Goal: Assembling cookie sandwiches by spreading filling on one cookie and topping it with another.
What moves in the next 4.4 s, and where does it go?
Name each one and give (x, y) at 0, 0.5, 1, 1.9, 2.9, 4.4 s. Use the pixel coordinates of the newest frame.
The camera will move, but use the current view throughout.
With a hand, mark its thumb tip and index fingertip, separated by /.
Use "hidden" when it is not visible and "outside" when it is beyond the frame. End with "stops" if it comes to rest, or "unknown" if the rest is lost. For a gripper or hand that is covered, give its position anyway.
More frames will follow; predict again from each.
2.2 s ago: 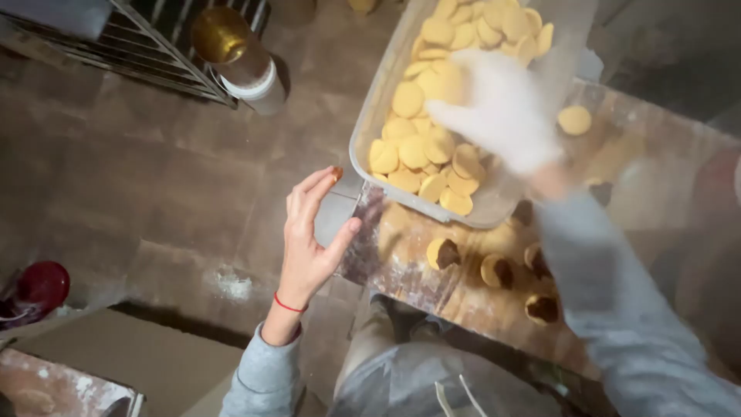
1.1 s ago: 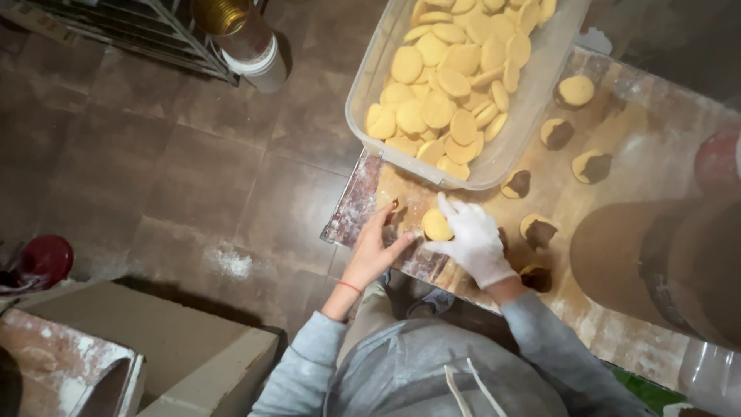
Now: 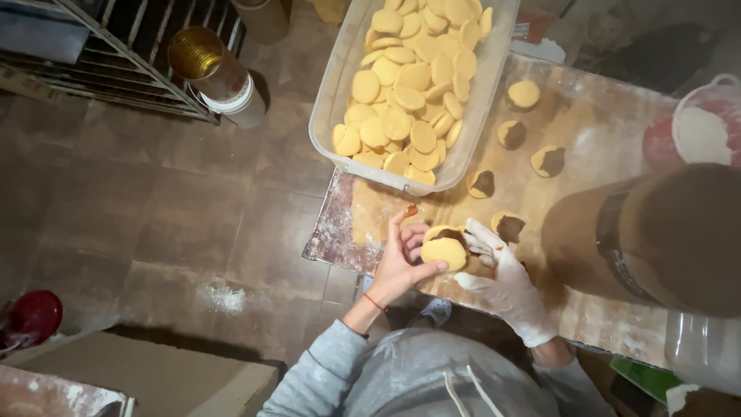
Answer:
plain round yellow cookie: (443, 254) (462, 253) (408, 252) hidden (397, 240) (397, 240)
cookie with brown filling: (446, 236) (465, 233) (407, 240) hidden hidden hidden
white disposable glove: (507, 287) (525, 290) (541, 279) (542, 268) (571, 260) (430, 267)
left hand: (441, 267)/(410, 212) (460, 260)/(434, 193) (412, 248)/(387, 214) (467, 202)/(448, 167) (463, 182)/(436, 147) (267, 162)/(211, 147)
right hand: (459, 278)/(470, 226) (472, 270)/(480, 229) (559, 227)/(504, 214) (566, 210)/(490, 195) (630, 209)/(519, 168) (431, 272)/(402, 239)

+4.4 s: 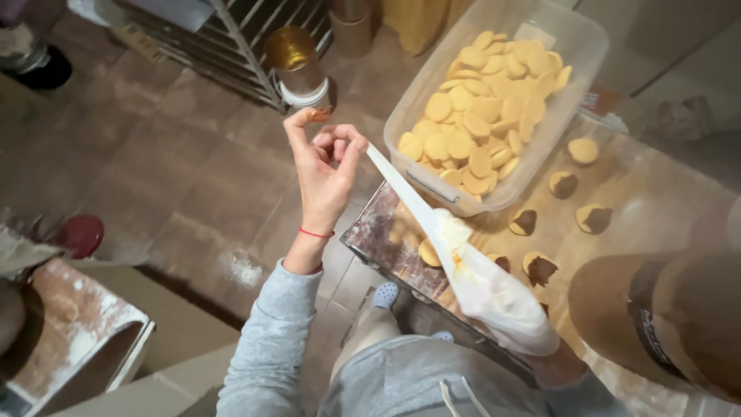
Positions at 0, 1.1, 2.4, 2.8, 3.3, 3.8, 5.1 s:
plain round yellow cookie: (430, 253) (430, 253) (430, 253) (430, 253) (430, 253) (431, 255) (570, 272)
white disposable glove: (480, 278) (416, 262) (430, 249) (290, 152) (373, 201) (385, 225) (403, 225)
left hand: (364, 141)/(325, 114) (295, 143)/(250, 125) (346, 153)/(309, 125) (295, 111)/(253, 91) (348, 176)/(337, 148) (399, 240)/(393, 210) (535, 286)/(528, 190)
right hand: (476, 285)/(456, 248) (427, 283)/(412, 250) (435, 283)/(426, 243) (451, 325)/(428, 297) (473, 288)/(465, 272) (428, 259)/(445, 238) (548, 287)/(581, 252)

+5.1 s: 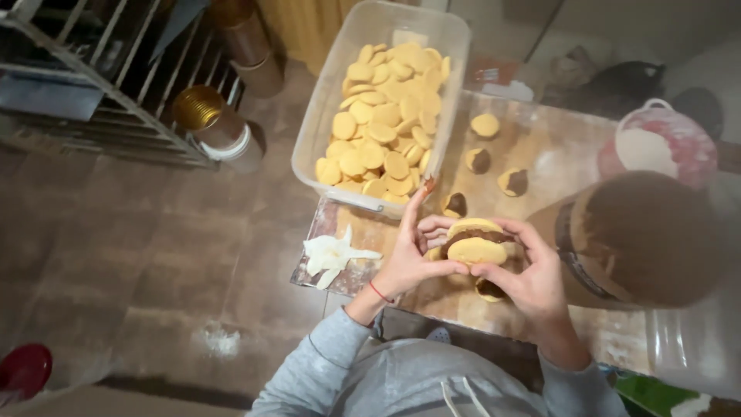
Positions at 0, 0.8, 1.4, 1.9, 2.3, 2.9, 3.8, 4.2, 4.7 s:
plain round yellow cookie: (477, 249) (518, 238) (520, 234) (524, 212) (530, 236) (526, 207) (547, 195) (558, 211) (564, 207)
cookie with brown filling: (476, 229) (508, 218) (533, 243) (516, 239) hidden hidden hidden hidden hidden
left hand: (461, 269)/(428, 185) (492, 256)/(471, 167) (492, 219)/(506, 179) (493, 200)/(504, 183) (506, 223)/(527, 186) (498, 201)/(501, 181) (518, 193)/(526, 171) (533, 210)/(537, 168) (532, 198)/(542, 169)
right hand: (475, 266)/(492, 223) (505, 257)/(531, 220) (587, 280)/(525, 195) (561, 300)/(542, 211) (614, 286)/(541, 210) (565, 306)/(541, 222) (603, 283)/(559, 211) (671, 258)/(574, 195) (654, 267)/(581, 210)

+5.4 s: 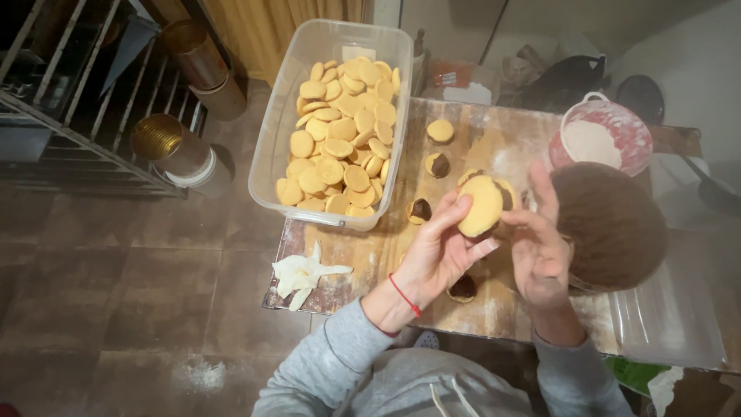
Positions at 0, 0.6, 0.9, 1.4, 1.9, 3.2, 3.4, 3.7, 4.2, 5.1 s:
plain round yellow cookie: (479, 206) (488, 216) (481, 192) (445, 198) (433, 208) hidden hidden hidden hidden (434, 202)
plain round yellow cookie: hidden hidden hidden hidden hidden hidden hidden hidden (279, 125) (433, 161)
left hand: (461, 200)/(475, 179) (478, 213)/(471, 173) (466, 192)/(461, 165) (440, 197)/(429, 161) (435, 208)/(412, 170) (336, 278)/(327, 252) (281, 281)/(270, 257) (259, 264)/(249, 242) (238, 279)/(230, 260) (321, 263)/(317, 241)
right hand: (557, 268)/(508, 215) (588, 255)/(522, 203) (570, 280)/(511, 236) (601, 310)/(623, 270) (588, 334)/(608, 296) (333, 178)/(319, 136) (312, 185)/(280, 148) (312, 192)/(280, 155) (284, 161)/(268, 136) (432, 175)/(441, 148)

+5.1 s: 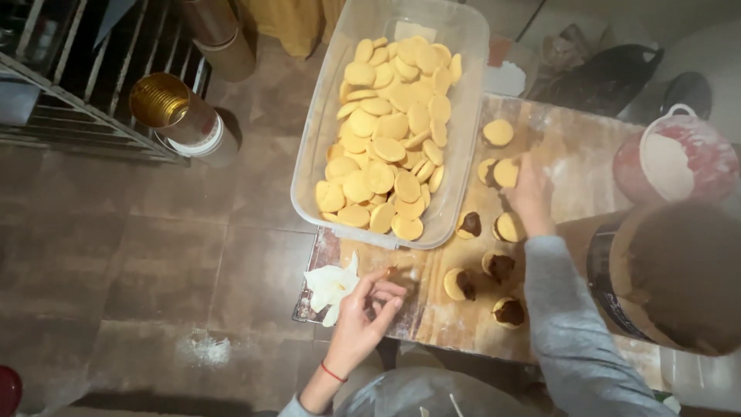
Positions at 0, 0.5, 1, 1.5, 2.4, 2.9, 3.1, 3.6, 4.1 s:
plain round yellow cookie: (506, 174) (492, 174) (490, 166) (494, 166) (548, 191) (577, 231) (583, 232) (558, 238) (541, 229)
cookie with brown filling: (487, 173) (487, 173) hidden hidden (510, 158) (527, 187) (529, 186) (522, 182) (525, 205)
left hand: (397, 301)/(390, 273) (397, 301)/(388, 272) (397, 299)/(387, 273) (400, 295)/(391, 268) (545, 209)/(499, 116) (569, 255)/(540, 150) (576, 258)/(544, 155) (558, 250)/(517, 135) (536, 218)/(529, 162)
right hand: (501, 190)/(518, 161) (482, 186)/(499, 167) (482, 179)/(497, 158) (487, 180)/(500, 157) (546, 219)/(622, 174) (578, 252)/(646, 184) (586, 254)/(657, 189) (651, 279)/(676, 167) (691, 286)/(580, 193)

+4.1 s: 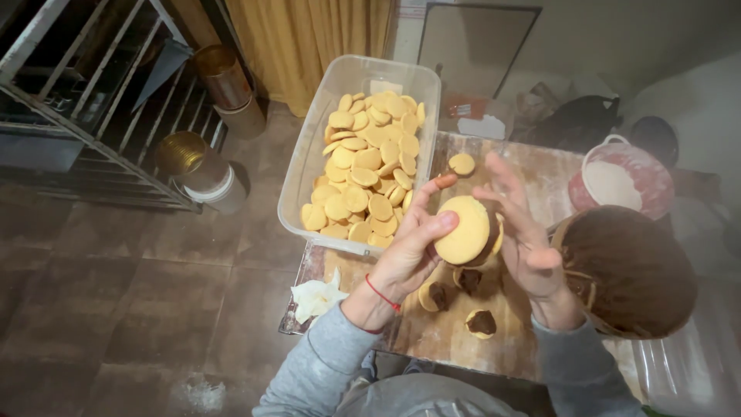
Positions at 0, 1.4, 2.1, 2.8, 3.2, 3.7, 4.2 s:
plain round yellow cookie: (462, 229) (484, 227) (488, 231) (486, 226) (451, 180) (464, 189) (457, 198)
cookie with brown filling: (491, 232) (513, 233) (519, 238) (516, 240) hidden hidden hidden
left hand: (450, 217)/(453, 179) (465, 215)/(470, 183) (474, 219)/(483, 177) (475, 216)/(482, 178) (449, 178)/(460, 165) (473, 186)/(452, 170) (466, 195)/(428, 183)
right hand: (558, 257)/(482, 196) (599, 247)/(503, 197) (601, 256)/(523, 183) (610, 249)/(515, 203) (645, 329)/(578, 267) (599, 378)/(641, 336) (623, 387)/(651, 351)

